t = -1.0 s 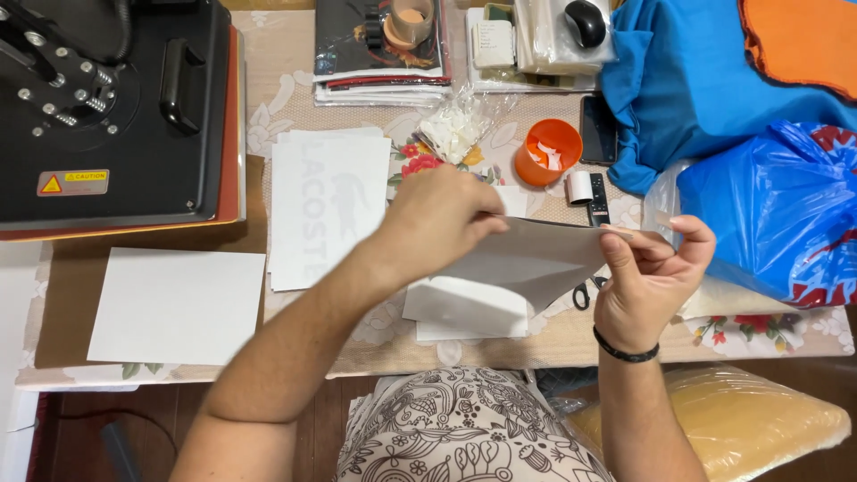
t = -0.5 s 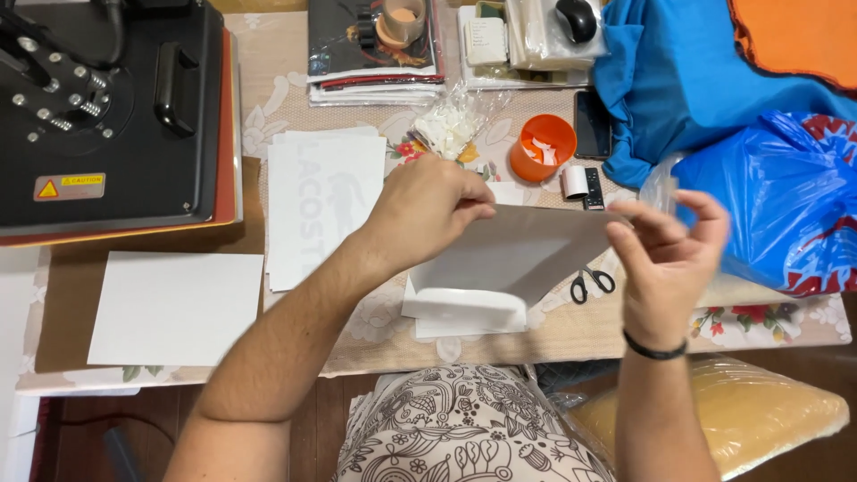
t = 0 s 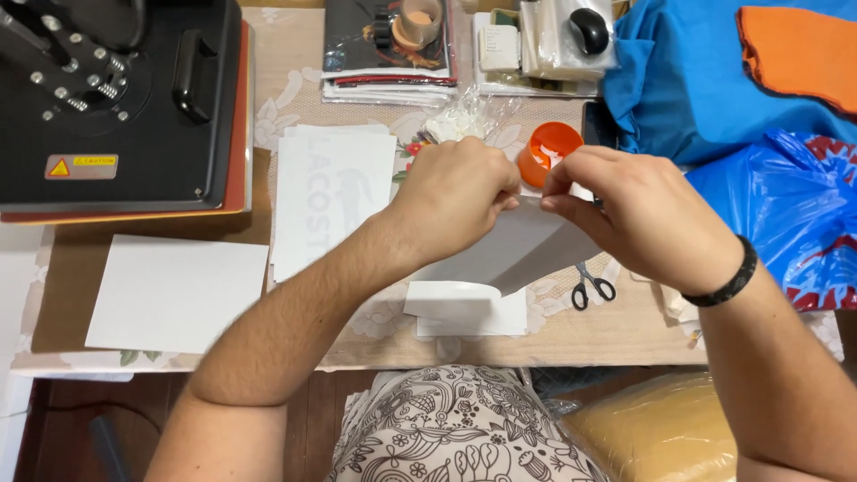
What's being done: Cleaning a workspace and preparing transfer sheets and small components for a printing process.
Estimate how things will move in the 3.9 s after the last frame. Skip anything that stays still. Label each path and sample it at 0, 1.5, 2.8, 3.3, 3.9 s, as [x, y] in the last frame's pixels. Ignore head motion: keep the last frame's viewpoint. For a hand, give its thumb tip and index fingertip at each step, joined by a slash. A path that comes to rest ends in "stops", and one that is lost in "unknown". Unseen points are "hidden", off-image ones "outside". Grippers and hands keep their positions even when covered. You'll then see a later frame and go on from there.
white transfer sheet with dark reverse side: [498, 252] [490, 258] [429, 247] [439, 236] [458, 264]
left hand: [506, 197]/[499, 207] [493, 194]/[487, 216] [346, 184]/[334, 172] [407, 222]/[369, 176] [410, 232]/[408, 229]
right hand: [552, 202]/[559, 201] [524, 191]/[529, 190] [551, 283]/[541, 269] [551, 266]/[536, 263] [493, 287]/[514, 266]

